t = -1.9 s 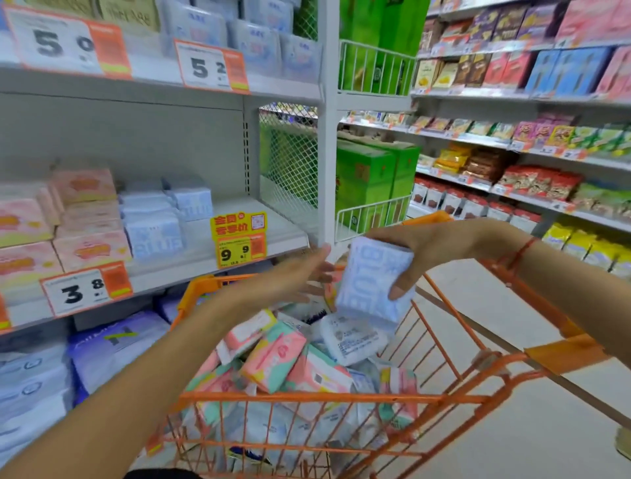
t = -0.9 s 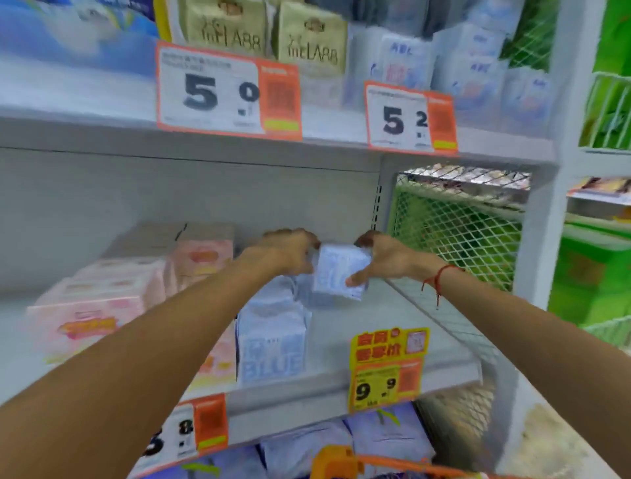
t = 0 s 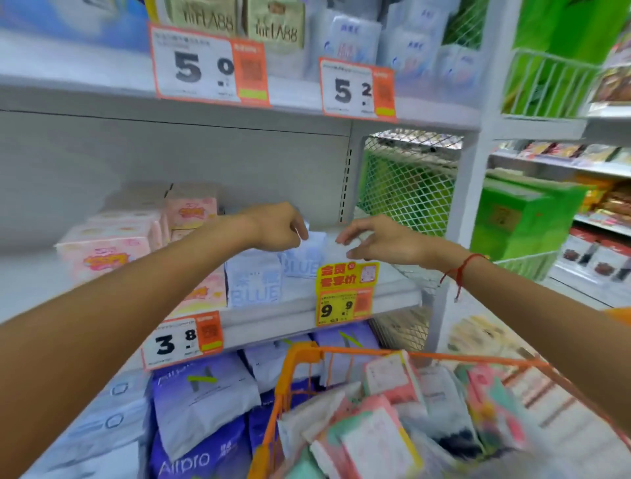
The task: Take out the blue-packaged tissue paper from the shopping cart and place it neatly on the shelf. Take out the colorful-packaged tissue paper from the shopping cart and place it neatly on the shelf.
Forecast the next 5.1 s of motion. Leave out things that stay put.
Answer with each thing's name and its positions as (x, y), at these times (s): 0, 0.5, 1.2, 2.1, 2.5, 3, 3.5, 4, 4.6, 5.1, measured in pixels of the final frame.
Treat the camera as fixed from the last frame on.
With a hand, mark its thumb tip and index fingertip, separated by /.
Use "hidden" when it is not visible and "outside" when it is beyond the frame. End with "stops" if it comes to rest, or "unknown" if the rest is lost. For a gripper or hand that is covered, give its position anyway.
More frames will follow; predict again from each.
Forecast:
pink and teal Kotex pack: outside outside outside (379, 405) (370, 416) (234, 382) (253, 370) (232, 374) outside outside
pink and teal Kotex pack: hidden hidden hidden hidden hidden (366, 418) (362, 375) (360, 374) (120, 326) outside
pink and teal Kotex pack: hidden hidden hidden hidden hidden hidden (395, 378) (396, 383) (115, 328) outside
left hand: (295, 237)/(307, 238) (357, 425)/(358, 413) outside/(405, 446) (373, 451)/(361, 371) (339, 362)/(356, 400) (244, 382)/(247, 362) (262, 366)/(262, 356) (239, 368)/(245, 355) outside/(20, 351) outside
right hand: (349, 256)/(339, 244) (402, 407)/(384, 395) outside/(454, 420) (404, 398)/(386, 400) (369, 443)/(360, 371) (367, 453)/(341, 366) (325, 359)/(355, 343) (322, 376)/(352, 352) (74, 322)/(74, 316) outside

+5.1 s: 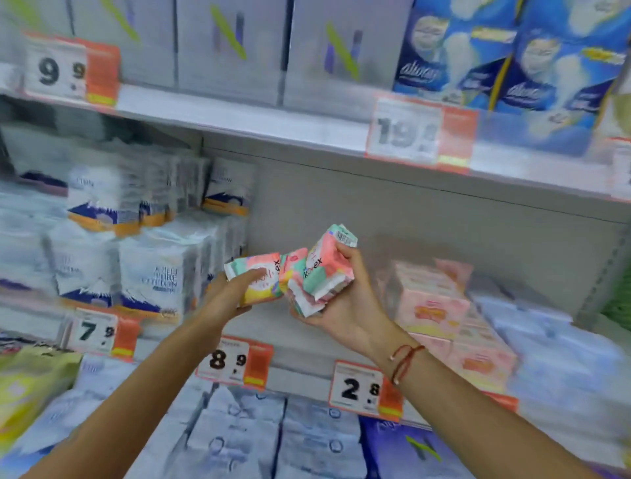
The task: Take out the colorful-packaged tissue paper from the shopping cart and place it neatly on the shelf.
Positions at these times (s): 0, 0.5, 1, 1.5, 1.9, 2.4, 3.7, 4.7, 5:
pink and teal Kotex pack: (256, 278) (277, 290) (283, 283) (293, 282) (286, 289) (291, 276) stops
pink and teal Kotex pack: (325, 265) (337, 277) (309, 309) (322, 258) (313, 263) (338, 246) (350, 269) (348, 261) (348, 261)
pink and teal Kotex pack: (298, 277) (313, 296) (324, 332) (334, 297) (334, 297) (334, 297) (334, 297) (319, 293) (342, 280)
left hand: (264, 270)/(259, 267) (290, 289)/(282, 286) (280, 286)/(278, 278) (276, 266)/(277, 246) (303, 283)/(307, 259) (288, 287)/(298, 258) (293, 284)/(302, 262) (316, 302)/(315, 286) (291, 281)/(295, 254)
right hand: (333, 240)/(307, 259) (336, 253)/(319, 275) (296, 323)/(311, 306) (310, 260)/(316, 263) (304, 249)/(303, 267) (332, 251)/(327, 227) (355, 276)/(344, 250) (329, 302)/(323, 292) (354, 288)/(348, 268)

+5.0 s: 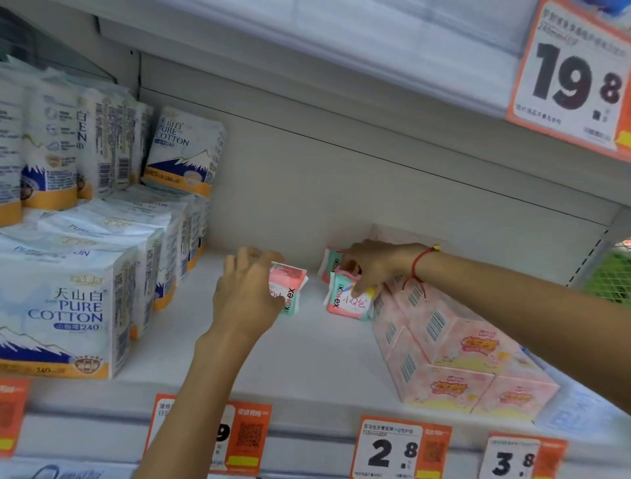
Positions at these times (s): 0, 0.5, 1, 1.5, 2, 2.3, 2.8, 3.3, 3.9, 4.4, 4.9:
pink and teal Kotex pack: (283, 287) (282, 287) (291, 302) (328, 272) (352, 295) (352, 293) (347, 283) stops
pink and teal Kotex pack: (352, 294) (343, 279) (345, 267) stops
pink and teal Kotex pack: hidden hidden hidden hidden hidden hidden hidden outside outside outside (424, 331)
pink and teal Kotex pack: hidden hidden hidden hidden hidden hidden hidden outside outside outside (336, 277)
left hand: (278, 292)/(281, 255) (272, 301)/(260, 255) (280, 302)/(278, 254) (332, 293)/(299, 264) (337, 294)/(329, 285) (342, 298)/(328, 289) (434, 333)/(440, 329) outside outside outside (329, 270)/(363, 273)
right hand: (353, 296)/(341, 270) (350, 270)/(338, 256) (309, 306)/(298, 276) (329, 271)/(331, 247) (362, 291)/(353, 266) (362, 290)/(352, 265) (517, 320)/(495, 318) outside outside outside (389, 329)/(381, 277)

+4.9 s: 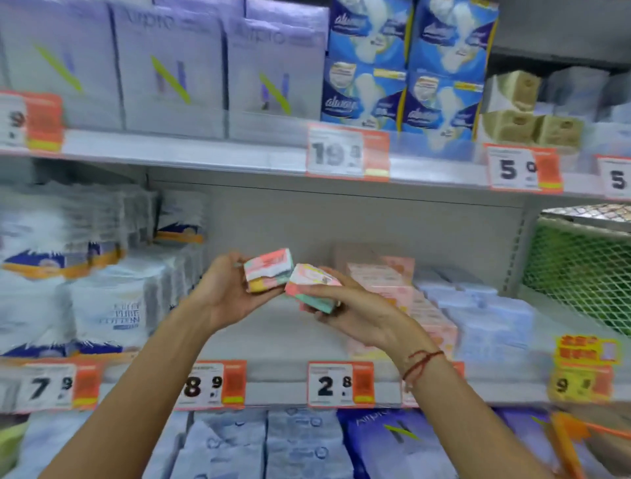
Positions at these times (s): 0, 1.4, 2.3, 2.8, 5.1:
pink and teal Kotex pack: (314, 287) (310, 308) (314, 295) stops
pink and teal Kotex pack: (268, 270) (252, 321) (308, 323) (316, 314) hidden
left hand: (261, 266)/(284, 265) (250, 328)/(244, 298) (301, 329)/(294, 303) (304, 331)/(315, 318) outside
right hand: (298, 292)/(303, 268) (313, 302)/(312, 293) (321, 318)/(310, 296) (325, 321)/(319, 313) outside

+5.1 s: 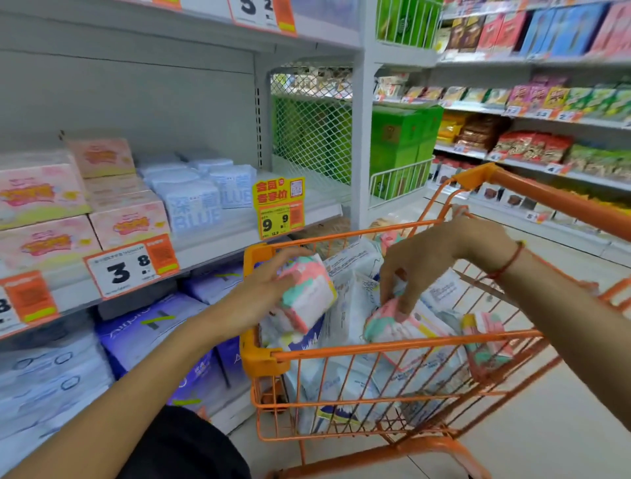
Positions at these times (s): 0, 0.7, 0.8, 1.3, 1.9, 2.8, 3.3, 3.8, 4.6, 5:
pink and teal Kotex pack: (304, 292) (258, 240) (208, 221) outside outside outside outside outside outside outside
pink and teal Kotex pack: (402, 331) (321, 205) (276, 181) outside outside outside outside outside outside outside
left hand: (309, 274)/(322, 253) (249, 225)/(265, 234) (194, 201)/(217, 213) outside outside outside outside outside outside outside
right hand: (397, 325)/(387, 313) (327, 183)/(320, 195) (283, 160)/(274, 170) outside outside outside outside outside outside outside

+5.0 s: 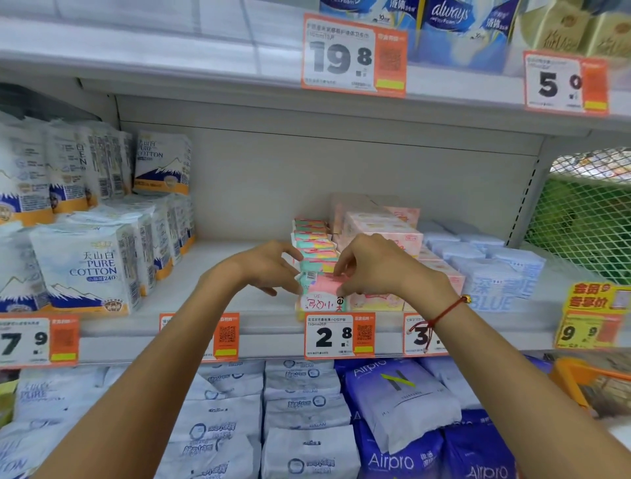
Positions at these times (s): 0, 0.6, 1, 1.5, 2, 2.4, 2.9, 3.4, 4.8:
pink and teal Kotex pack: hidden outside outside outside outside outside outside outside (287, 203)
pink and teal Kotex pack: hidden hidden hidden outside outside outside outside outside (340, 181)
left hand: (303, 290)/(307, 262) (417, 290)/(431, 276) outside outside outside outside outside outside (291, 205)/(292, 212)
right hand: (333, 292)/(331, 270) (457, 302)/(451, 298) outside outside outside outside outside outside (341, 177)/(338, 195)

